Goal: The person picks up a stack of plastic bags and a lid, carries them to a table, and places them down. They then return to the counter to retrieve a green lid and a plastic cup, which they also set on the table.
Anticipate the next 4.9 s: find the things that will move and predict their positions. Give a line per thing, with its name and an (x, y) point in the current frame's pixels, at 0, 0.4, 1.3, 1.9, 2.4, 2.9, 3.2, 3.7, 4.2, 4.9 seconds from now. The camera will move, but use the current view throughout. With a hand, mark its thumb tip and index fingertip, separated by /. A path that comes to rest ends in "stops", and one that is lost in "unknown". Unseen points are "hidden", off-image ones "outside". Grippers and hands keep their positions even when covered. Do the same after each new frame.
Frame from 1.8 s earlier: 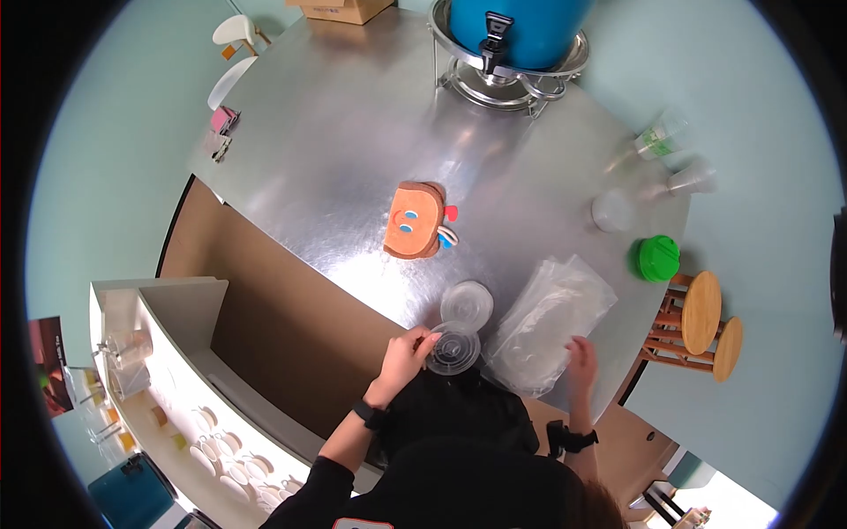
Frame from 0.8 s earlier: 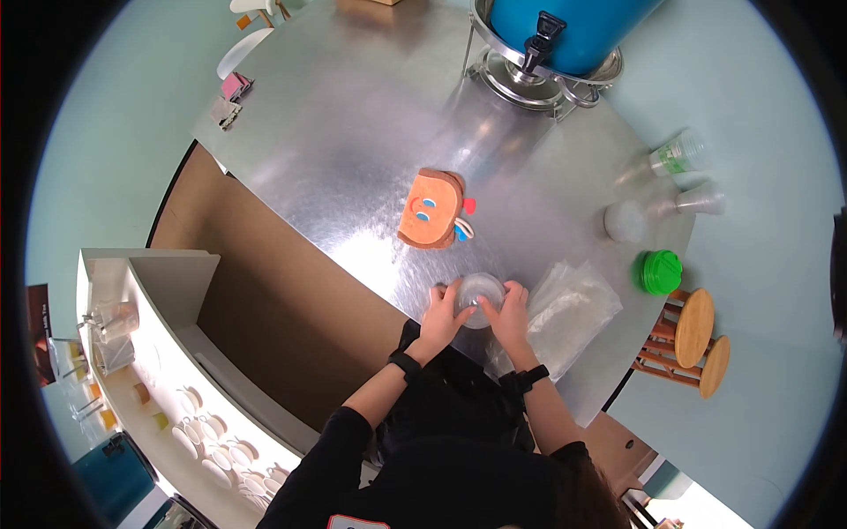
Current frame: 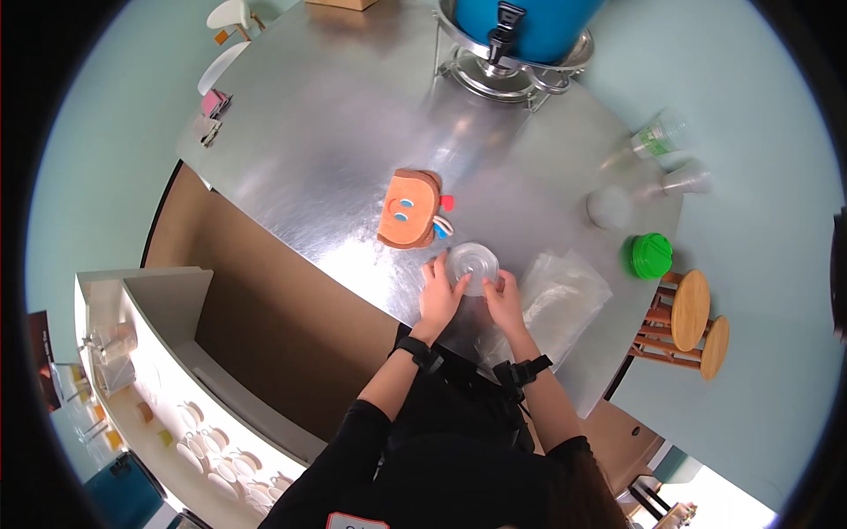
left hand: (468, 279)/(444, 254) (453, 281)/(438, 268) (584, 306)/(589, 297) (573, 303)/(585, 284) (573, 300)/(584, 282) (565, 304)/(576, 283) (565, 305)/(578, 284) (572, 301)/(581, 283) (570, 300)/(579, 283) (567, 304)/(574, 288)
right hand: (483, 281)/(496, 272) (568, 309)/(572, 300) (588, 317)/(584, 324) (600, 266)/(598, 260) (610, 227)/(599, 221) (605, 209)/(594, 204) (604, 214)/(595, 210) (619, 221)/(612, 218) (614, 211)/(601, 206) (618, 201)/(604, 192)

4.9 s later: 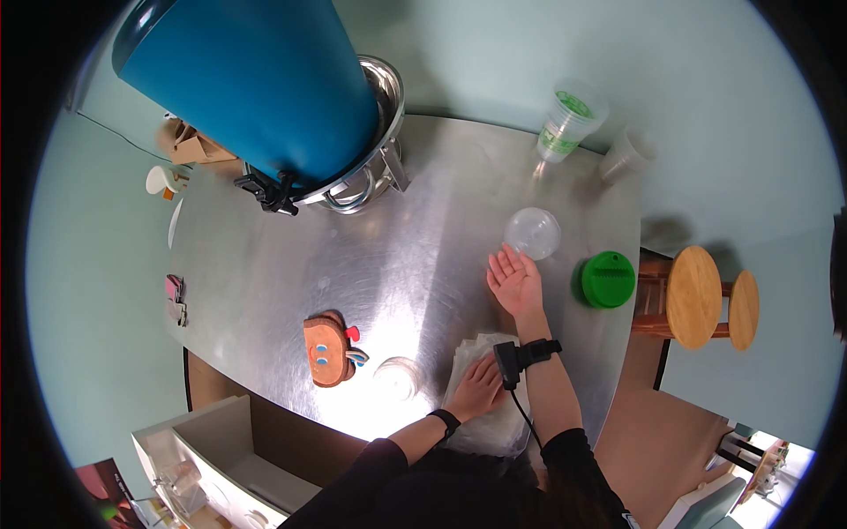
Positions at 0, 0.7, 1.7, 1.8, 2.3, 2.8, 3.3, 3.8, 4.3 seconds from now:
right hand: (522, 254)/(505, 248) (526, 261)/(514, 253) (522, 300)/(514, 295) (536, 317)/(530, 311) (561, 387)/(555, 387) (543, 387)/(543, 385) (542, 380)/(540, 376) stops

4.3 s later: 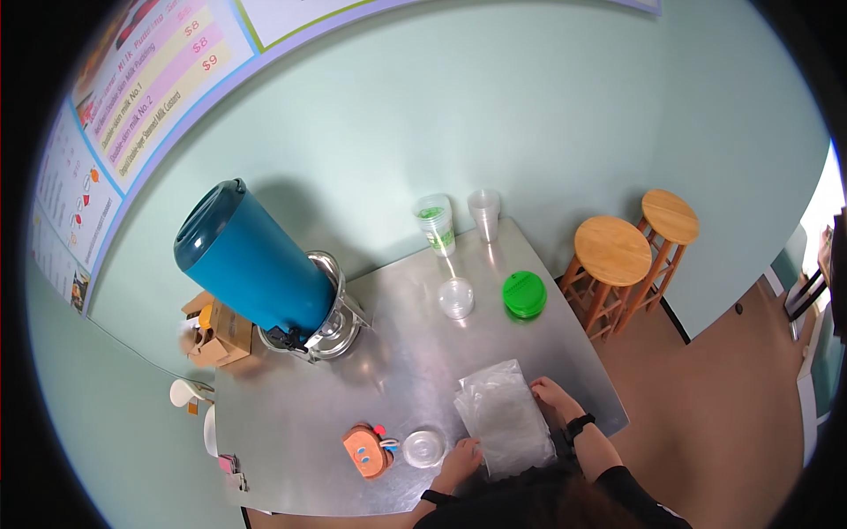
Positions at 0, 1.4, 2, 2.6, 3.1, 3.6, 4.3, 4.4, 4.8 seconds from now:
left hand: (480, 452)/(476, 442) (475, 438)/(477, 451) stops

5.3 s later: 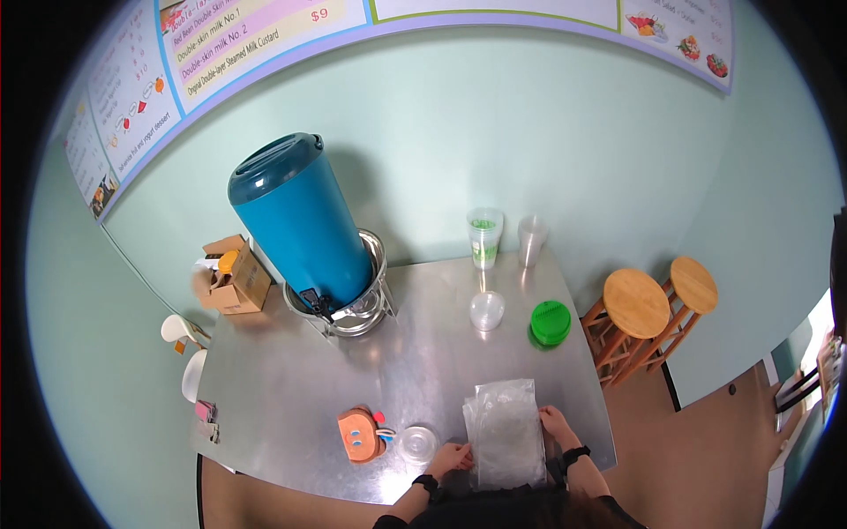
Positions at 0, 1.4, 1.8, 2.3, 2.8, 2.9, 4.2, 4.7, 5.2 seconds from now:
left hand: (469, 445)/(470, 458) (468, 442)/(471, 458) (468, 442)/(470, 458) (468, 443)/(470, 458) (469, 448)/(470, 458) (470, 449)/(470, 458) (467, 449)/(469, 457) (472, 451)/(469, 458) (476, 428)/(472, 428)

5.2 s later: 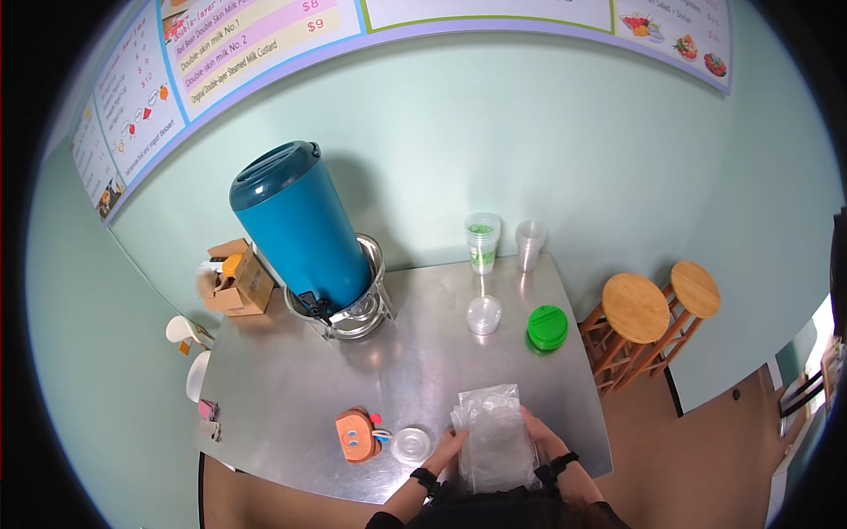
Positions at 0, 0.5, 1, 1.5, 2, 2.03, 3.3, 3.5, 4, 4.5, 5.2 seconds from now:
stack of clear plastic lids: (410, 444) (410, 444) (410, 444) (410, 444) (414, 443) (415, 442) (419, 448) (424, 457) (487, 485) (620, 519) (727, 486)
stack of clear plastic bags: (494, 438) (490, 434) (498, 434) (528, 434) (596, 432) (597, 432) (589, 420) (592, 428) (638, 502) outside outside
left hand: (469, 431)/(465, 431) (480, 437)/(468, 421) (483, 436)/(479, 422) (460, 434)/(457, 422) (421, 444)/(386, 457) (422, 444)/(387, 456) (426, 451)/(419, 442) (428, 461)/(425, 450) (489, 494)/(494, 478) outside/(632, 517) (734, 492)/(736, 485)
right hand: (521, 408)/(506, 415) (502, 433)/(498, 418) (515, 431)/(513, 419) (555, 434)/(553, 422) (619, 436)/(621, 424) (620, 436)/(622, 425) (617, 419)/(620, 407) (623, 429)/(625, 418) (658, 519)/(668, 508) outside unknown

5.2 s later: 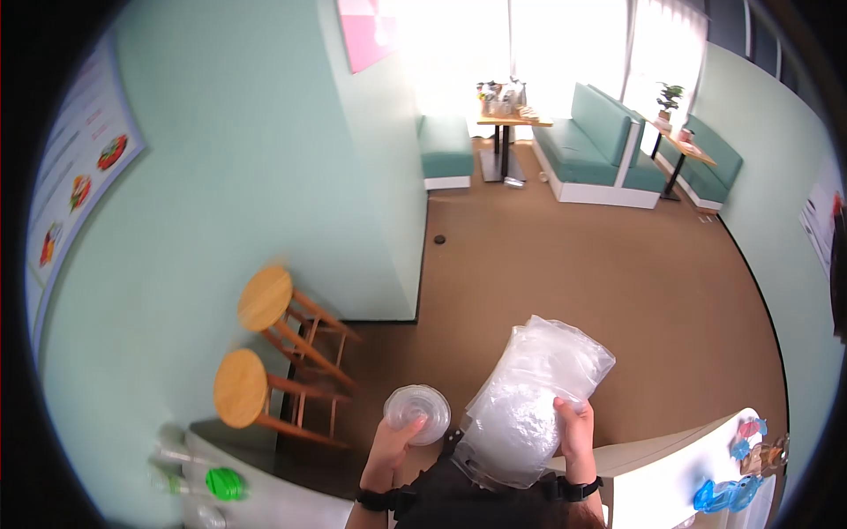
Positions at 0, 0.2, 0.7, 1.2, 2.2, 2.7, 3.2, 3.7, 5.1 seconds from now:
stack of clear plastic lids: (417, 414) (425, 335) (524, 220) (536, 166) (623, 127) (660, 123) (701, 138) (711, 137) (712, 129)
stack of clear plastic bags: (532, 401) (552, 362) (587, 281) (604, 218) (664, 171) (698, 166) (737, 181) (739, 173) (717, 145)
left hand: (421, 420)/(420, 405) (429, 349)/(428, 335) (523, 240)/(523, 234) (532, 184)/(530, 184) (618, 136)/(618, 141) (657, 130)/(657, 132) (699, 144)/(699, 146) (708, 142)/(707, 143) (711, 134)/(708, 134)
right hand: (558, 401)/(559, 390) (576, 365)/(578, 356) (605, 285)/(607, 281) (617, 219)/(619, 219) (669, 172)/(672, 173) (703, 166)/(706, 169) (739, 180)/(743, 185) (744, 173)/(746, 176) (720, 144)/(718, 143)

